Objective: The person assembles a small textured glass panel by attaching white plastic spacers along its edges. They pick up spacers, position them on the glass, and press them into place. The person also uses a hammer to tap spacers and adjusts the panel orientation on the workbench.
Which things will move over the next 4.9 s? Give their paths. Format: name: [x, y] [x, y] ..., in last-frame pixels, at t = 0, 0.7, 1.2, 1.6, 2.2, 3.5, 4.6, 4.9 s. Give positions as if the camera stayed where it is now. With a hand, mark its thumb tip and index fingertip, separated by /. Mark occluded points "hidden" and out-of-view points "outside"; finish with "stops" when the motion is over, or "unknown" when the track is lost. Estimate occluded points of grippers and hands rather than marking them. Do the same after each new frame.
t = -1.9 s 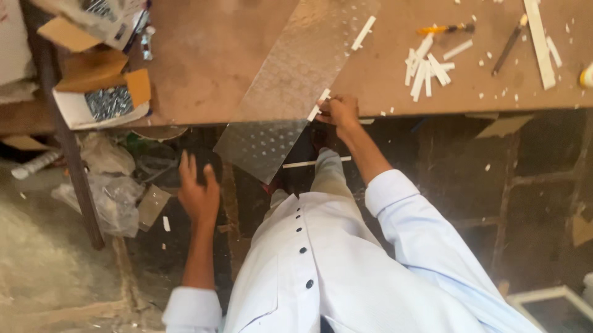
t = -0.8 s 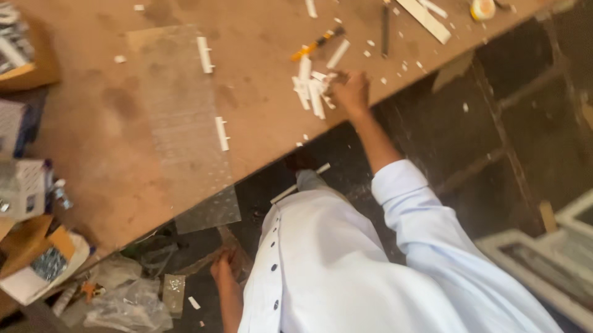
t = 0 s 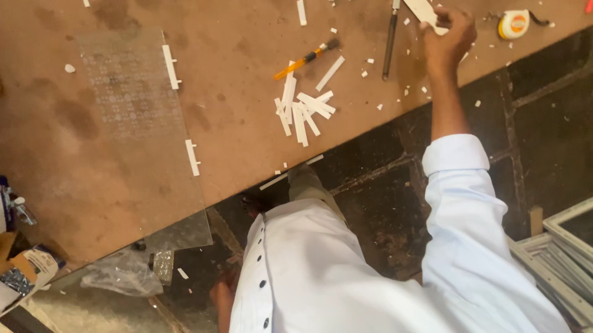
textured glass panel: [144, 139] [144, 139] [144, 139] [144, 139] [182, 177] [188, 184] [189, 190] [188, 191]
white plastic spacer with pegs: hidden outside [286, 149] [248, 218] [251, 208] [246, 217] stops
left hand: [224, 265]/[227, 262] [228, 262]/[230, 258] [211, 234]/[213, 226] [216, 217]/[219, 208] [224, 203]/[229, 204] [224, 208]/[228, 207] [226, 209]/[228, 215] [226, 209]/[227, 215]
right hand: [419, 19]/[436, 2] outside [292, 151]/[289, 140] [249, 219]/[249, 209] [253, 210]/[253, 204] [248, 217]/[244, 213] stops

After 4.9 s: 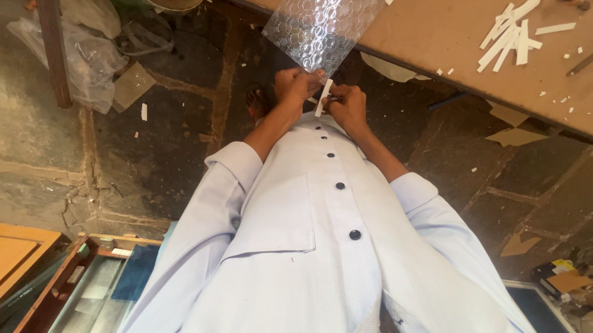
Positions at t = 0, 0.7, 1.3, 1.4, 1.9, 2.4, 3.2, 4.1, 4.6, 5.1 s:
textured glass panel: [326, 17] [324, 15] [325, 13] [326, 13] [321, 1] outside [323, 2] outside outside outside
white plastic spacer with pegs: [323, 97] [328, 84] [332, 78] [331, 78] [331, 72] [332, 72] [323, 74] [334, 62] [318, 69] [317, 68]
left hand: [322, 72]/[317, 79] [319, 74]/[312, 84] [319, 75]/[313, 84] [318, 74]/[313, 85] [316, 68]/[315, 75] [318, 67]/[310, 80] [317, 64]/[314, 73] [324, 64]/[320, 71] [306, 65]/[304, 61] [307, 62]/[303, 68]
right hand: [326, 100]/[324, 88] [333, 76]/[330, 77] [339, 70]/[335, 71] [338, 71]/[335, 71] [338, 64]/[336, 62] [336, 65]/[333, 70] [332, 68]/[327, 69] [342, 51]/[338, 51] [324, 59]/[321, 64] [326, 57]/[325, 57]

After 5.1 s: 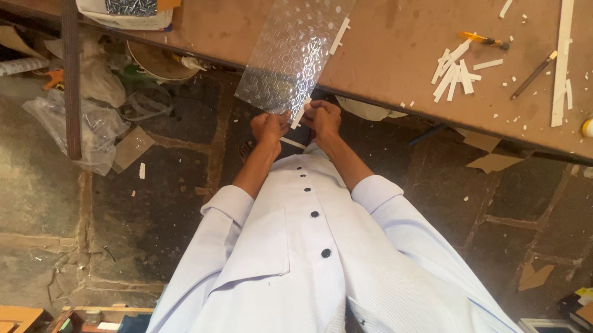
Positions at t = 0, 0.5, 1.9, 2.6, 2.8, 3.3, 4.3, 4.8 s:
textured glass panel: [304, 26] [295, 43] [292, 30] [286, 38] [284, 38] [291, 13] outside outside
white plastic spacer with pegs: [300, 113] [307, 111] [301, 104] [299, 104] [301, 102] [306, 99] outside outside
left hand: [290, 108]/[287, 113] [295, 108]/[293, 111] [289, 105]/[286, 106] [290, 105]/[288, 107] [292, 104]/[292, 107] [298, 106]/[295, 111] outside outside
right hand: [306, 103]/[306, 103] [312, 98]/[311, 99] [304, 95]/[305, 92] [308, 100]/[307, 98] [312, 103]/[310, 98] [316, 98]/[317, 95] outside outside

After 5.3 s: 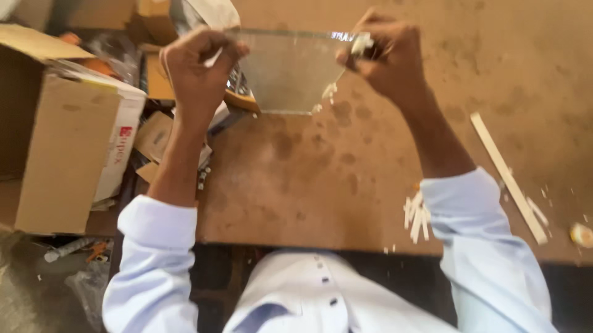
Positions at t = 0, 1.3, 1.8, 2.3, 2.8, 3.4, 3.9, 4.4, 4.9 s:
textured glass panel: [289, 74] [270, 139] [271, 139] [271, 139] [272, 140] [285, 138] [290, 141] [304, 148] [315, 154]
white plastic spacer with pegs: [361, 44] [335, 110] [334, 101] [332, 92] [330, 84] [338, 93] [346, 98] [360, 108] [370, 115]
small dark hammer: [496, 198] [496, 198] [496, 198] [493, 204] [532, 150] [460, 44] [590, 34] [570, 67] [551, 66]
left hand: [241, 42]/[234, 42] [216, 121]/[206, 128] unknown
right hand: [339, 51]/[352, 47] [323, 129]/[329, 110] [464, 182]/[488, 174] [482, 219]/[495, 221] [512, 172]/[505, 174] [450, 114]/[439, 115] [515, 118]/[491, 122] [500, 145]/[488, 143] [506, 137]/[484, 134]

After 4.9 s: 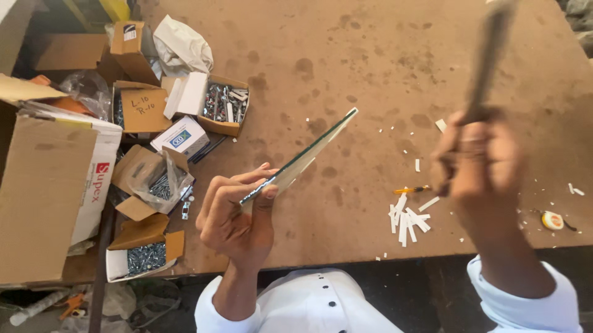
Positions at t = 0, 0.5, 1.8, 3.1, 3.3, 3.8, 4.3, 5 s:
textured glass panel: [298, 165] [297, 170] [233, 148] [255, 154] [257, 151] [260, 151] [260, 149] [245, 152]
white plastic spacer with pegs: [344, 123] [338, 126] [263, 93] [301, 100] [303, 100] [312, 104] [309, 107] [293, 100]
small dark hammer: [487, 65] [407, 106] [445, 198] stops
left hand: [273, 181]/[261, 184] [271, 183]/[258, 189] [163, 137]/[162, 148] [208, 138]/[201, 144] [210, 134]/[203, 141] [212, 134]/[207, 142] [210, 131]/[205, 138] [210, 129]/[201, 141]
right hand: [465, 130]/[447, 131] [400, 158]/[391, 161] [436, 214]/[449, 213] [304, 112]/[305, 103] [306, 112]/[307, 105] [311, 118]/[312, 115] [308, 119]/[309, 113] [357, 105]/[382, 71]

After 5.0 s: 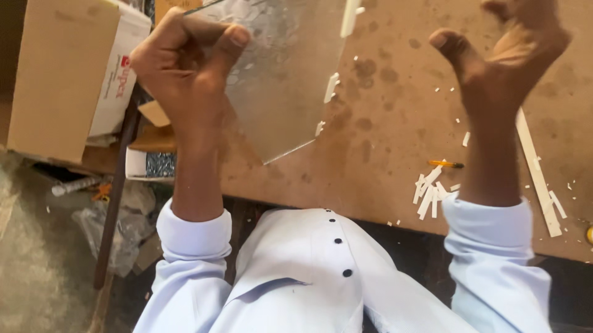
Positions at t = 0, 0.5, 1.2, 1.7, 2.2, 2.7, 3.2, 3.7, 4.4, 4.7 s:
textured glass panel: [278, 69] [302, 100] [425, 105] [407, 134] [339, 143] [321, 136] [322, 131] stops
white plastic spacer with pegs: [350, 14] [372, 61] [493, 113] [510, 158] [414, 183] [385, 171] [383, 165] [386, 160] stops
left hand: [242, 27]/[228, 41] [284, 43]/[272, 58] [305, 159]/[300, 109] [311, 127]/[310, 123] [295, 122]/[295, 108] [287, 116]/[285, 107] [281, 118]/[276, 112] [281, 112]/[273, 110] [259, 183]/[252, 185] [224, 140]/[215, 131]
right hand: [431, 36]/outside [420, 69]/[420, 65] [490, 106]/[489, 98] [501, 153]/[503, 146] [439, 171]/[442, 163] [396, 161]/[400, 155] [411, 155]/[420, 143] [426, 203]/[439, 193] [465, 191]/[474, 180] [435, 217]/[445, 210]

